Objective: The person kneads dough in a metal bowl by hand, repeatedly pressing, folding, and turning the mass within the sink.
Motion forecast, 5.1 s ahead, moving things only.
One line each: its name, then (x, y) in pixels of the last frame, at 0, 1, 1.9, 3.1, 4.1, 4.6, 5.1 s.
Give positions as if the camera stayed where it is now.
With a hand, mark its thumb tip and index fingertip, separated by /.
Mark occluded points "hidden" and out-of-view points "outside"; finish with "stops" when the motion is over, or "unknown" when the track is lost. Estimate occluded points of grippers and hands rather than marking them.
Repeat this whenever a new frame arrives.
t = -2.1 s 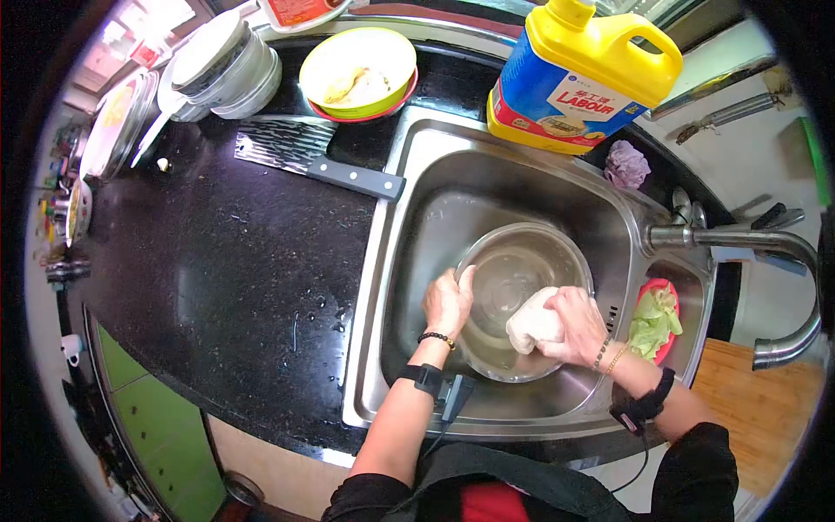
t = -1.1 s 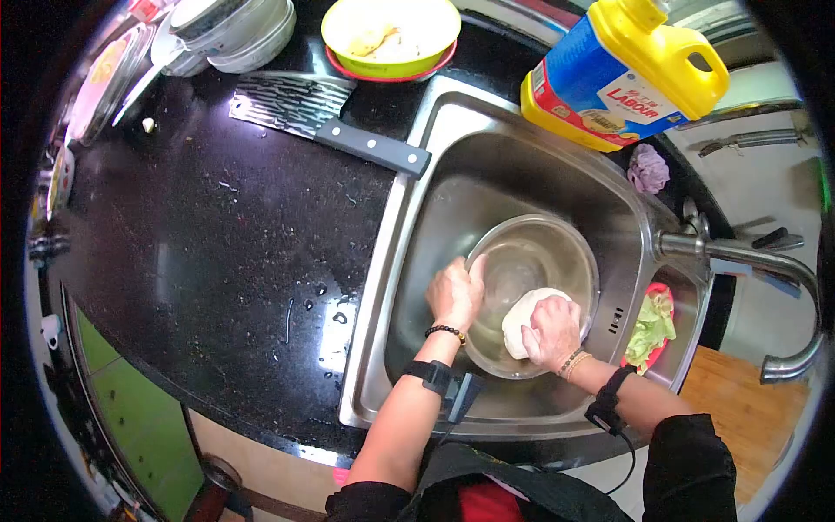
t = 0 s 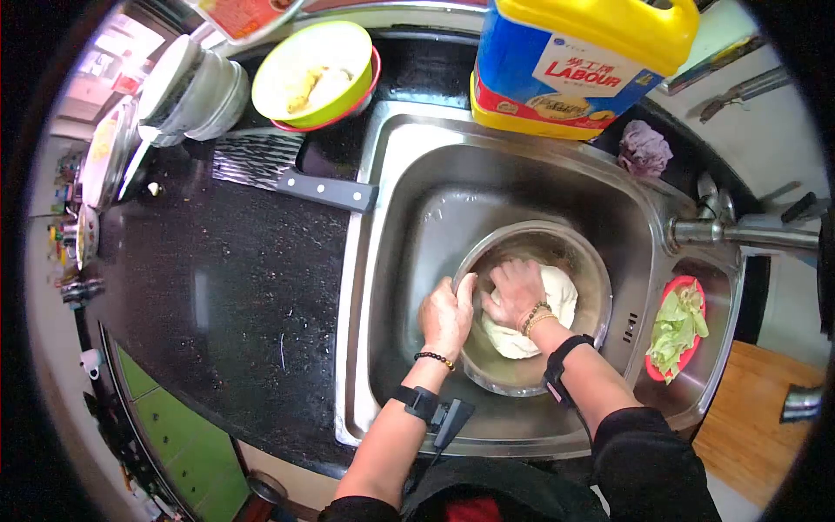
white dough ball: (538, 308) (491, 356) (516, 331) (520, 327) (525, 323) (524, 306) (518, 317)
right hand: (486, 296)/(497, 282) (485, 360)/(495, 352) (482, 332)/(478, 319) (486, 350)/(486, 324) (521, 351)/(521, 344) (495, 325)/(496, 314) (534, 288)/(556, 269)

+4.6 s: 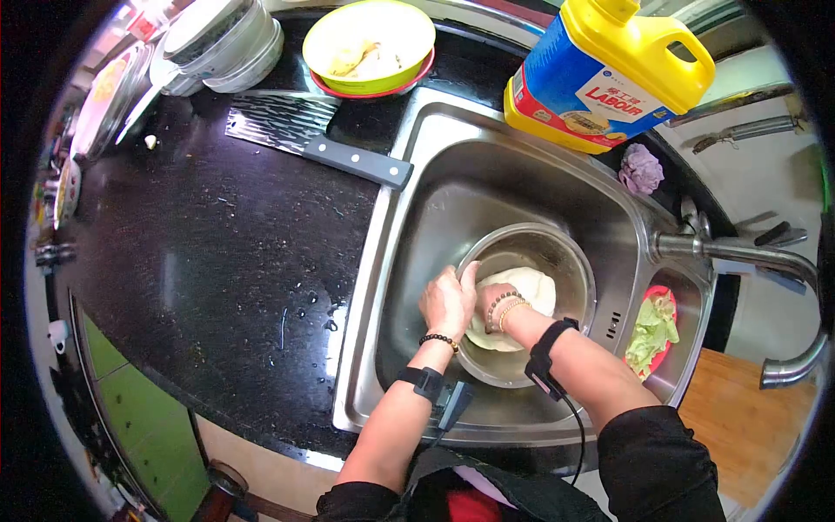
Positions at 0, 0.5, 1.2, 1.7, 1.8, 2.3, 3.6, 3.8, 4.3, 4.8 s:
white dough ball: (517, 300) (510, 310) (504, 340) (498, 333) (500, 330) (502, 317) (505, 330) (508, 323) (530, 308) (538, 346)
right hand: (489, 316)/(488, 306) (529, 283)/(547, 268) (530, 381)/(530, 358) (503, 366)/(500, 357) (500, 360)/(498, 352) (514, 332)/(513, 321) (479, 296)/(478, 290) (481, 323)/(477, 302) (528, 302)/(539, 272) (551, 382)/(564, 363)

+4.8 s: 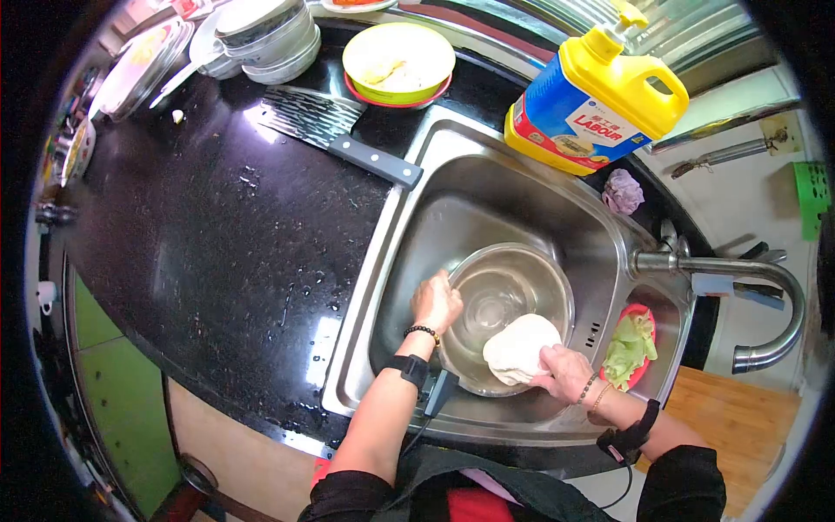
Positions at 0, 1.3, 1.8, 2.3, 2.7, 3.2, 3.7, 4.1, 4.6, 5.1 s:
white dough ball: (521, 348) (494, 338) (495, 340) (509, 331) (502, 314) (504, 334) (498, 332) (501, 332) (485, 327) (491, 337)
right hand: (532, 382)/(545, 365) (497, 330)/(506, 323) (498, 317)/(520, 310) (531, 340)/(540, 306) (493, 316)/(504, 294) (485, 335)/(494, 331) (484, 310)/(494, 309) (521, 298)/(526, 295) (468, 331)/(480, 325) (507, 338)/(510, 319)

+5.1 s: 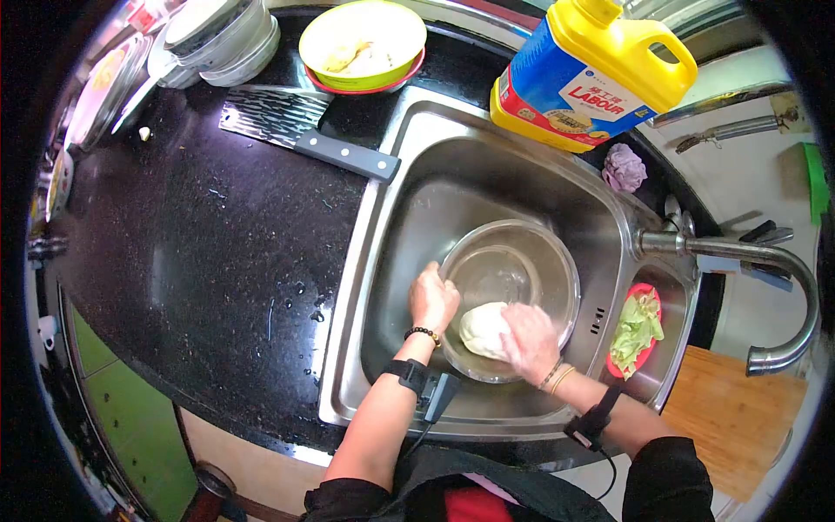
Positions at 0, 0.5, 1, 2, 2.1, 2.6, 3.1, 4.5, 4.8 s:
white dough ball: (491, 330) (481, 325) (487, 315) (498, 305) (498, 305) (498, 305) (498, 307) (491, 330) (492, 318)
right hand: (507, 332)/(509, 311) (482, 299)/(491, 300) (480, 275)/(485, 272) (486, 371)/(511, 367) (468, 378)/(497, 377) (476, 363)/(484, 363) (475, 327)/(466, 290) (477, 318)/(485, 307) (476, 294)/(482, 288)

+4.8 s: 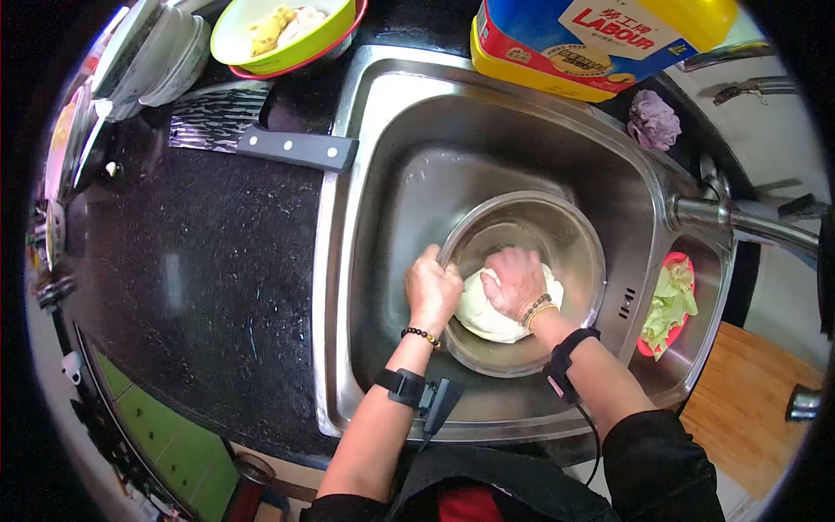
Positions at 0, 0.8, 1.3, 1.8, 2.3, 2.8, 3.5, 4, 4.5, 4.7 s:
white dough ball: (506, 303) (520, 282) (552, 303) (546, 304) (535, 302) (523, 283) (509, 288) (495, 322) stops
right hand: (485, 277)/(493, 269) (456, 297)/(463, 281) (556, 320)/(564, 297) (530, 315)/(529, 298) (519, 328)/(525, 314) (475, 296)/(481, 283) (491, 244)/(501, 232) (485, 312)/(505, 302) (492, 306)/(490, 290) (493, 334)/(494, 310)

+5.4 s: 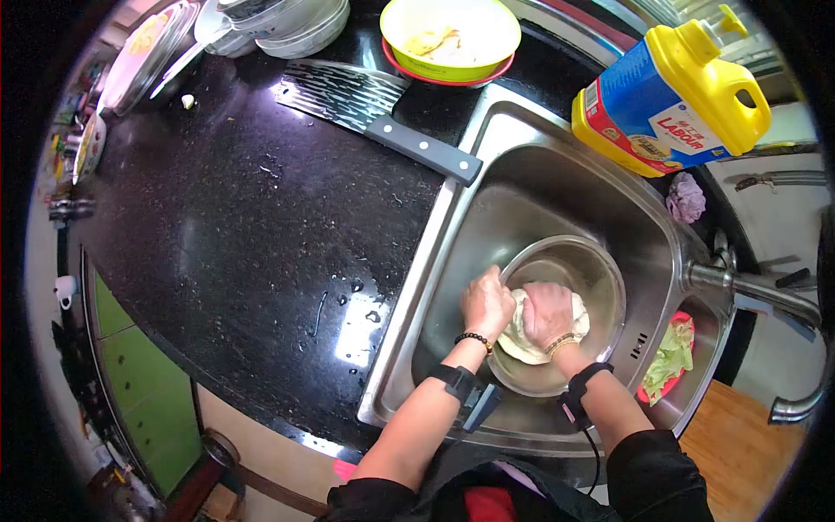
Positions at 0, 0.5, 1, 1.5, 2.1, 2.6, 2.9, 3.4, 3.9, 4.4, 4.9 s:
white dough ball: (540, 325) (542, 316) (556, 326) (569, 311) (564, 343) (558, 332) (555, 320) (550, 314) (544, 318) (538, 333) (540, 345)
left hand: (500, 288)/(497, 282) (504, 286)/(498, 281) (515, 277)/(498, 281) stops
right hand: (526, 303)/(528, 291) (528, 268)/(534, 267) (520, 345)/(520, 318) (573, 298)/(562, 273) (549, 360)/(560, 346) (531, 349)/(535, 334) (518, 327)/(526, 320) (505, 299)/(513, 294) (554, 273)/(558, 273) (555, 314)/(569, 305) (521, 344)/(524, 326)

